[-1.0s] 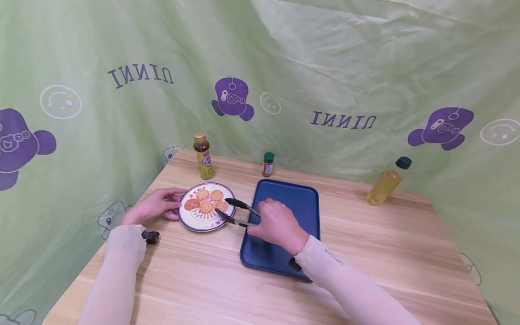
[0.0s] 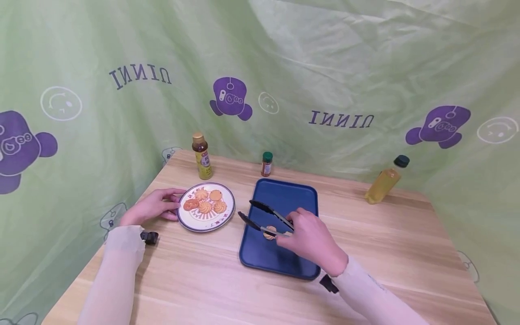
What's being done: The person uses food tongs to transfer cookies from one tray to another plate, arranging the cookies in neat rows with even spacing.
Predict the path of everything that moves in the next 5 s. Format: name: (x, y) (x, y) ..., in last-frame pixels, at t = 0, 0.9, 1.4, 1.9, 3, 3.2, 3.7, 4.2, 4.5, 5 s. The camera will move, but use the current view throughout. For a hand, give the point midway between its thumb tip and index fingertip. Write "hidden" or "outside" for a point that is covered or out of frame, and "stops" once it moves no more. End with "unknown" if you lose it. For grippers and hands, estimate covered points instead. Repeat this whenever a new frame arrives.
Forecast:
black-tipped metal tongs: (273, 223) (298, 249) (298, 249) (298, 249) (287, 240) (279, 236) (248, 228) (227, 225) stops
golden swirl cookie: (270, 232) (270, 232) (271, 232) (270, 232) (258, 222) (251, 219) (220, 214) (199, 213) (195, 216) (196, 218)
right hand: (284, 232) (311, 260) (311, 261) (311, 261) (298, 250) (290, 247) (259, 238) (235, 234) (231, 238) (232, 239)

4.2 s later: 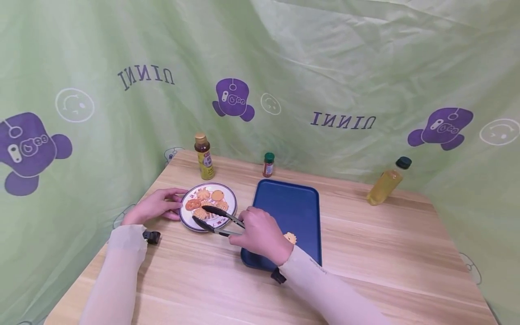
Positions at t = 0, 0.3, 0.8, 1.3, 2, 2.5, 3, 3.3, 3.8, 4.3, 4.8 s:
black-tipped metal tongs: (228, 225) (225, 226) (226, 226) (226, 226) (242, 228) (269, 241) (311, 252) (318, 258) (319, 262) stops
right hand: (236, 234) (233, 238) (234, 239) (234, 238) (249, 236) (280, 253) (321, 266) (328, 274) (329, 278) stops

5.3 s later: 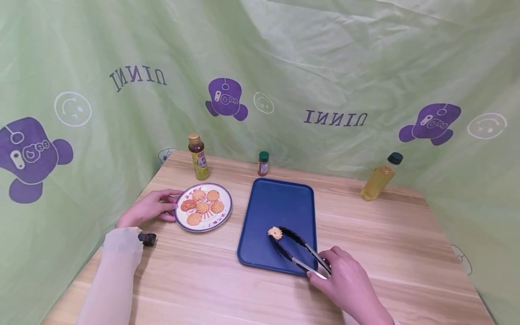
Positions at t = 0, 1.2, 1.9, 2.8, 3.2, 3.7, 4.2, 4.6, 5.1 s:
black-tipped metal tongs: (303, 254) (244, 228) (239, 226) (250, 228) (266, 230) (288, 230) (324, 235) (348, 236) (365, 235)
pale flower-shaped cookie: (275, 233) (217, 216) (211, 216) stops
right hand: (313, 269) (254, 237) (248, 236) (259, 237) (273, 239) (296, 241) (332, 247) (357, 247) (375, 246)

